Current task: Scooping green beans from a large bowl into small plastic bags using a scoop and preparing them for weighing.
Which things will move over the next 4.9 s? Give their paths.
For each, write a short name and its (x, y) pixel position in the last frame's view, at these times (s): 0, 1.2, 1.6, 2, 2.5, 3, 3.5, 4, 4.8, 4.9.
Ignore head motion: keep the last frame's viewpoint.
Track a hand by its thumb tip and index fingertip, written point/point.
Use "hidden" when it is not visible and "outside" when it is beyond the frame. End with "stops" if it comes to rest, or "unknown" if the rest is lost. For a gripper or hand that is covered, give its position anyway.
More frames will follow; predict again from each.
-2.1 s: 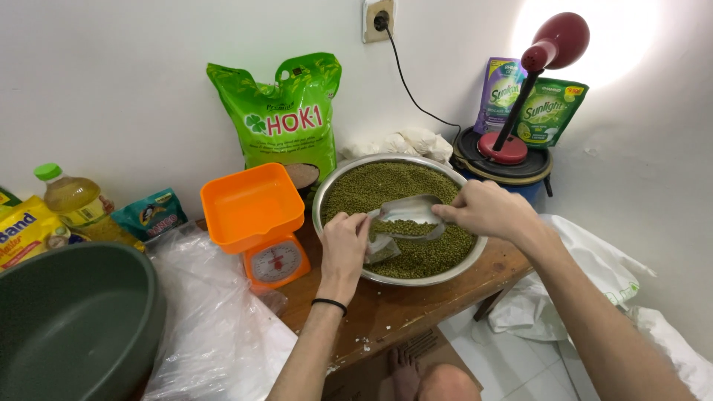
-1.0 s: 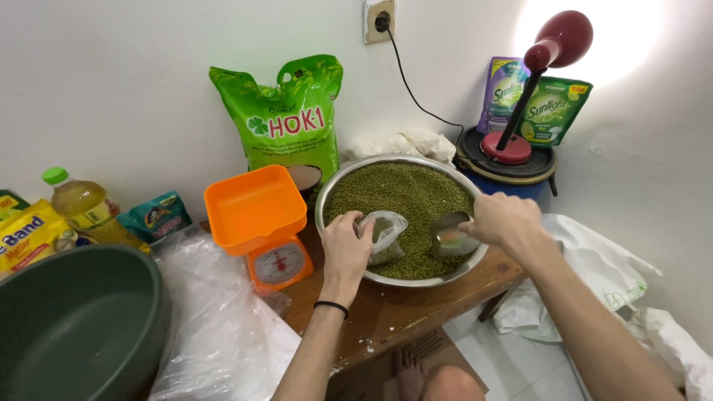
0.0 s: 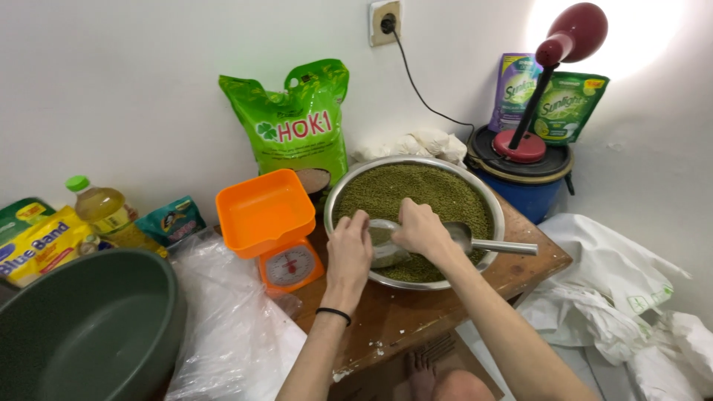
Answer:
small clear plastic bag of beans: (385, 244) (287, 175) (259, 199) (265, 213) (264, 215) (257, 218) (252, 226) (249, 228) (261, 210) (265, 210)
left hand: (365, 232)/(369, 226) (254, 161)/(267, 148) (229, 185)/(239, 173) (244, 201)/(249, 194) (246, 204)/(247, 198) (230, 225)/(232, 217) (229, 232)/(230, 225) (225, 234)/(222, 222) (225, 204)/(219, 204) (229, 196)/(220, 201)
right hand: (393, 237)/(401, 224) (291, 156)/(294, 157) (268, 180)/(270, 176) (272, 197)/(278, 194) (267, 191)/(290, 187) (298, 187)/(323, 200) (300, 195)/(326, 206) (296, 195)/(323, 202) (293, 181)/(299, 178) (285, 180)/(295, 176)

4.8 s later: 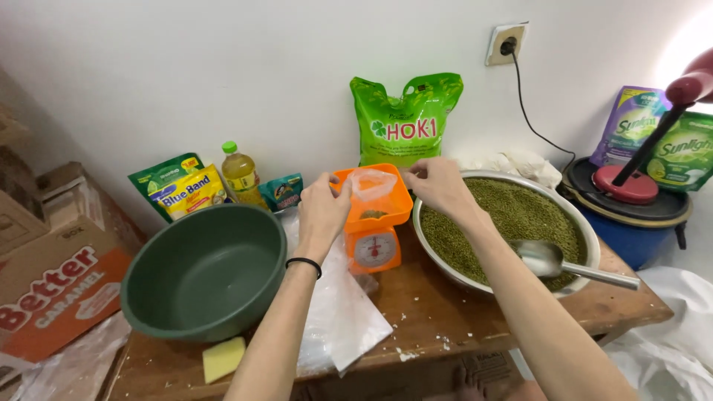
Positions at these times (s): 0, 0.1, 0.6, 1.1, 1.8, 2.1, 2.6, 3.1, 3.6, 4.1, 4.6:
metal scoop: (546, 260) (546, 260) (546, 260) (546, 260) (546, 260) (543, 262) (545, 264) (554, 259) (562, 249) (551, 238) (524, 237)
small clear plastic bag of beans: (372, 194) (373, 195) (373, 188) (447, 184) (472, 252) (473, 249) (472, 249) (473, 250) (479, 249) (476, 250) (476, 254)
left hand: (348, 182)/(338, 182) (349, 177)/(337, 181) (360, 168)/(355, 173) (432, 161)/(421, 161) (465, 233)/(456, 232) (456, 225)/(452, 231) (455, 226)/(454, 221) (460, 222)/(454, 225) (469, 220)/(470, 230) (467, 221)/(466, 224) (472, 224)/(472, 225)
right hand: (406, 173)/(407, 173) (396, 172)/(401, 171) (385, 171)/(382, 170) (464, 159)/(459, 158) (480, 246)/(484, 239) (558, 256)/(574, 265) (557, 268)/(566, 285) (578, 267)/(585, 289) (589, 260)/(607, 296) (581, 249)/(607, 282) (559, 245)/(562, 264)

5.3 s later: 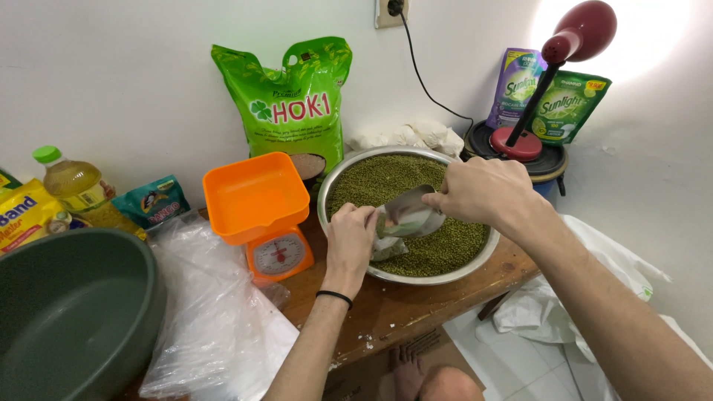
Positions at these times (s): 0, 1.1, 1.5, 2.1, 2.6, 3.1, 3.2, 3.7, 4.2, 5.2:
metal scoop: (413, 214) (456, 236) stops
small clear plastic bag of beans: (387, 239) (386, 235) (386, 236) (386, 237) (385, 237) (383, 240) (383, 239) (384, 208) (321, 171) (256, 198)
left hand: (375, 211)/(376, 210) (369, 211)/(372, 212) (371, 213)/(372, 213) (372, 213)/(373, 213) (372, 213)/(372, 213) (361, 224)/(360, 212) (359, 221)/(359, 210) (365, 202)/(352, 195) (292, 140)/(284, 143) (230, 185)/(224, 189)
right hand: (432, 201)/(448, 216) (470, 234)/(481, 246) (469, 240)/(482, 256) (414, 243)/(394, 229) (404, 239)/(393, 233) (400, 226)/(401, 224) (400, 224)/(399, 225) (405, 188)/(399, 188) (340, 139)/(337, 143) (276, 176)/(271, 173)

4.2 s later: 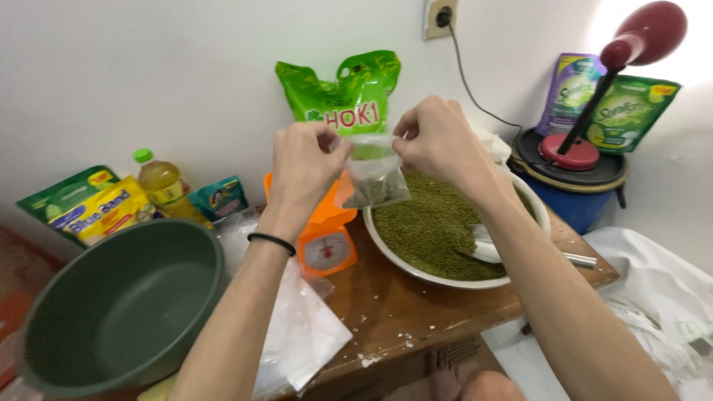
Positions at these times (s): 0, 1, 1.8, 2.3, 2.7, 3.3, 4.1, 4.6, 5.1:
small clear plastic bag of beans: (374, 174) (312, 197) (310, 199) (308, 205) (308, 205) (308, 205) (313, 197) (315, 192) (357, 178)
left hand: (349, 145)/(342, 147) (290, 185)/(285, 188) (284, 194)/(272, 188) (270, 223)/(266, 221) (261, 234)/(263, 231) (265, 215)/(268, 213) (291, 180)/(283, 181) (294, 186)/(290, 174) (328, 165)/(344, 148)
right hand: (395, 144)/(391, 148) (331, 177)/(326, 176) (333, 178)/(350, 173) (364, 189)/(377, 186) (377, 205)/(382, 196) (365, 190)/(368, 185) (326, 174)/(335, 167) (332, 170)/(329, 168) (368, 159)/(359, 136)

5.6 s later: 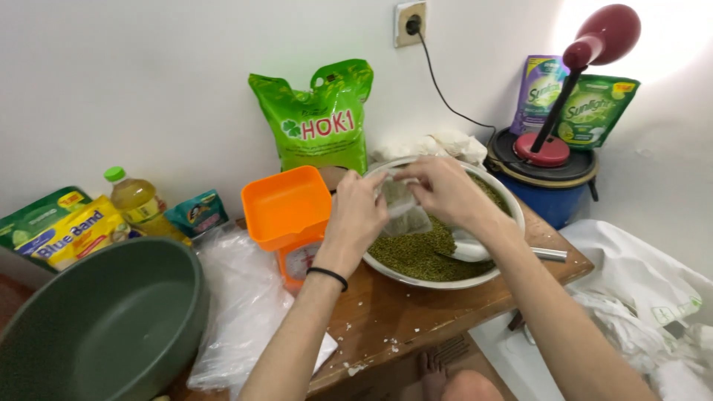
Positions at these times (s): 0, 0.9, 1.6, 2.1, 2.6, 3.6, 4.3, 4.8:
metal scoop: (472, 247) (474, 244) (477, 238) (481, 226) (480, 221) (437, 217) (488, 216) (478, 241)
small clear plastic bag of beans: (402, 208) (410, 240) (409, 242) (408, 241) (411, 240) (412, 246) (410, 240) (408, 240)
left hand: (379, 195)/(387, 173) (388, 235)/(397, 217) (387, 230)/(394, 218) (386, 229)/(392, 215) (391, 228)/(394, 212) (395, 234)/(395, 209) (401, 226)/(392, 207) (386, 227)/(378, 204)
right hand: (412, 193)/(394, 185) (485, 243)/(503, 251) (500, 240)/(511, 267) (507, 228)/(517, 259) (508, 222)/(521, 257) (455, 205)/(470, 219) (509, 208)/(536, 231) (497, 237)/(507, 255)

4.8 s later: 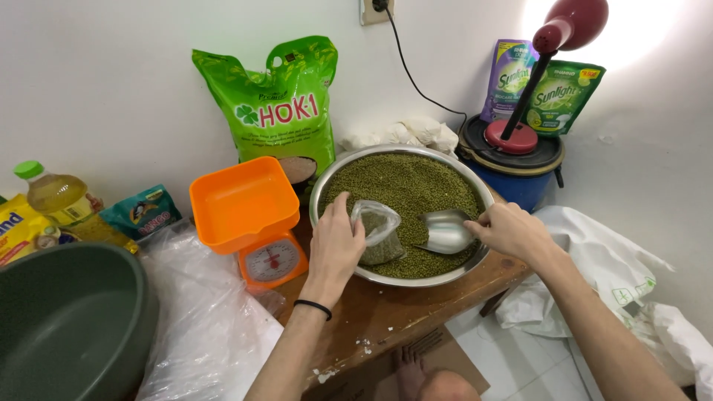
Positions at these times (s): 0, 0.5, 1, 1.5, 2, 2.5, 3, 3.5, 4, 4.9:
small clear plastic bag of beans: (379, 233) (377, 235) (375, 238) (384, 211) (327, 172) (239, 177) (245, 199) (246, 205) stops
left hand: (354, 220)/(346, 195) (354, 218)/(351, 211) (347, 222)/(347, 216) (356, 196)/(356, 197) (286, 143)/(289, 150) (191, 151)/(202, 155) (201, 180)/(208, 184) (217, 195)/(215, 192) (205, 209)/(192, 196) (177, 225)/(171, 210)
right hand: (469, 227)/(479, 245) (422, 213)/(427, 213) (390, 221)/(390, 216) (403, 190)/(397, 190) (351, 140)/(344, 137) (257, 146)/(253, 136) (259, 170)/(253, 164) (263, 185)/(266, 175) (278, 187)/(294, 177) (311, 204)/(319, 189)

